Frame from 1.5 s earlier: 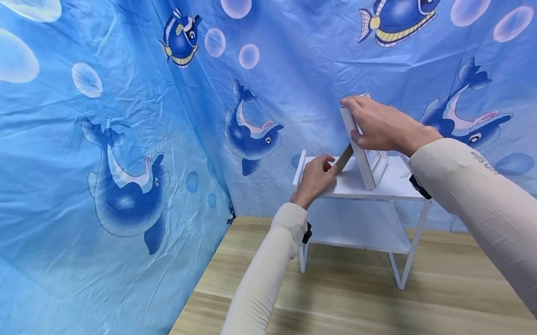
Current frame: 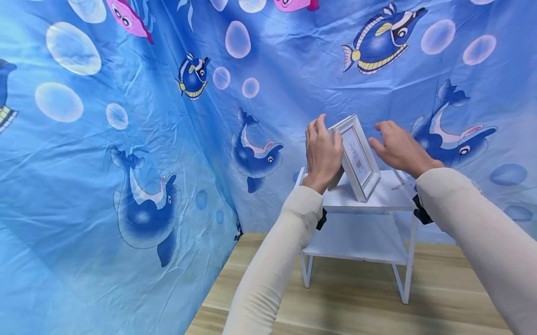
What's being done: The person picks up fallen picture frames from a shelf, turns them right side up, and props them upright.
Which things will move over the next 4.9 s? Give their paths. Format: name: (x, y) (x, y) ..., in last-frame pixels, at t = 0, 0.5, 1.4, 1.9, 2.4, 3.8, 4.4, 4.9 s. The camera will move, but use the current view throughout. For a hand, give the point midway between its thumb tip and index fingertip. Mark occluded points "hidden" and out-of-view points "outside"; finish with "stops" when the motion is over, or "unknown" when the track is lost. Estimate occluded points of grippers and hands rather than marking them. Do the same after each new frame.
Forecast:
left hand: (328, 120) (341, 113) (344, 122) (345, 126) (343, 125) (337, 124) (335, 124) (332, 122)
right hand: (370, 129) (375, 149) (376, 165) unknown

